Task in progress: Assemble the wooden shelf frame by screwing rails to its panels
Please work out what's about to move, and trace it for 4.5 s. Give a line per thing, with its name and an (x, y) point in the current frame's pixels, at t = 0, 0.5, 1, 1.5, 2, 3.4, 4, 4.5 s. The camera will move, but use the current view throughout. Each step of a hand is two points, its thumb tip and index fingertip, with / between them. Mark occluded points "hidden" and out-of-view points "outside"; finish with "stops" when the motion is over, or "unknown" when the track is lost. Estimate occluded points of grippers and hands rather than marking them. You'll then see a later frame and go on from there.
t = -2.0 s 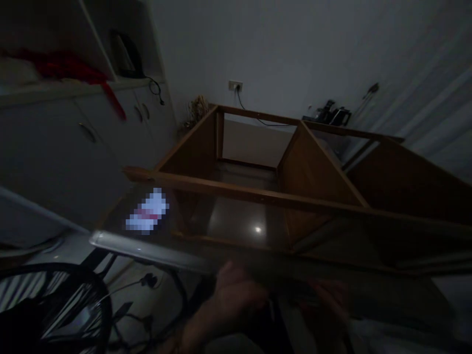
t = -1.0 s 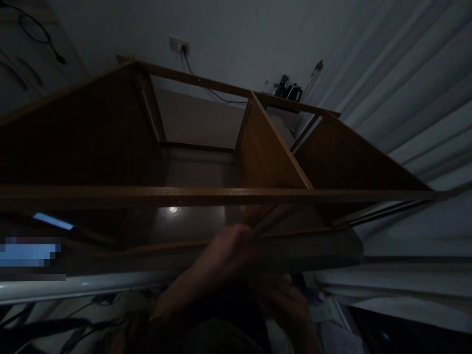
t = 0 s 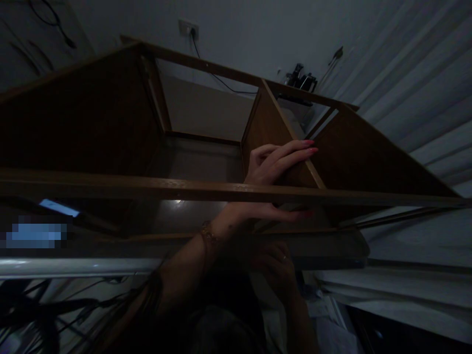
left hand: (315, 220)/(315, 151) (312, 216)/(318, 159) (314, 215)/(317, 159) (313, 215)/(317, 159) (315, 221)/(320, 159) (314, 217)/(323, 163) (316, 215)/(331, 170) (317, 216)/(333, 172)

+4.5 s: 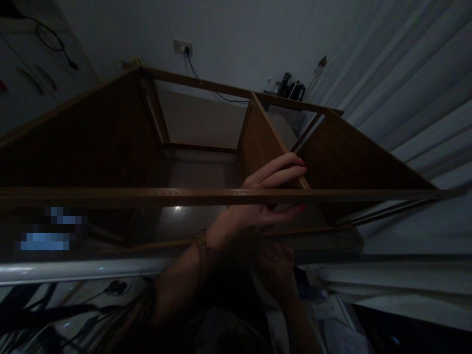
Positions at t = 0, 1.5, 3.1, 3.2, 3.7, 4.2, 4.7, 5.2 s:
left hand: (306, 213)/(315, 173) (298, 224)/(298, 173) (269, 266)/(270, 261) (277, 265)/(277, 259) (255, 273)/(255, 275) (283, 238)/(261, 163) (309, 214)/(309, 172) (309, 214)/(310, 173)
right hand: (252, 257)/(253, 261) (256, 255)/(255, 259) (257, 269)/(255, 257) (258, 269)/(256, 257) (263, 269)/(250, 266) (261, 266)/(246, 263) (262, 262)/(251, 265) (255, 259)/(255, 261)

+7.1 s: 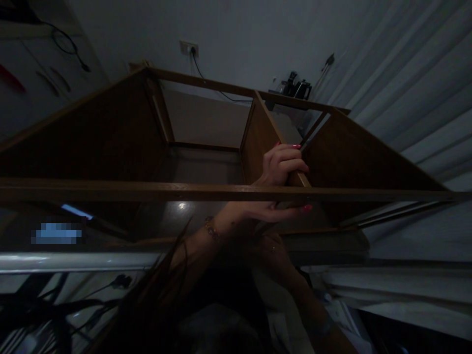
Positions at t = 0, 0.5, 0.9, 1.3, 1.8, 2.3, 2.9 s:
right hand: (248, 256)/(241, 250) (248, 266)/(247, 258) (256, 261)/(248, 256) (265, 261)/(259, 264) (262, 257)/(264, 263) (256, 255)/(252, 265) (259, 261)/(254, 272)

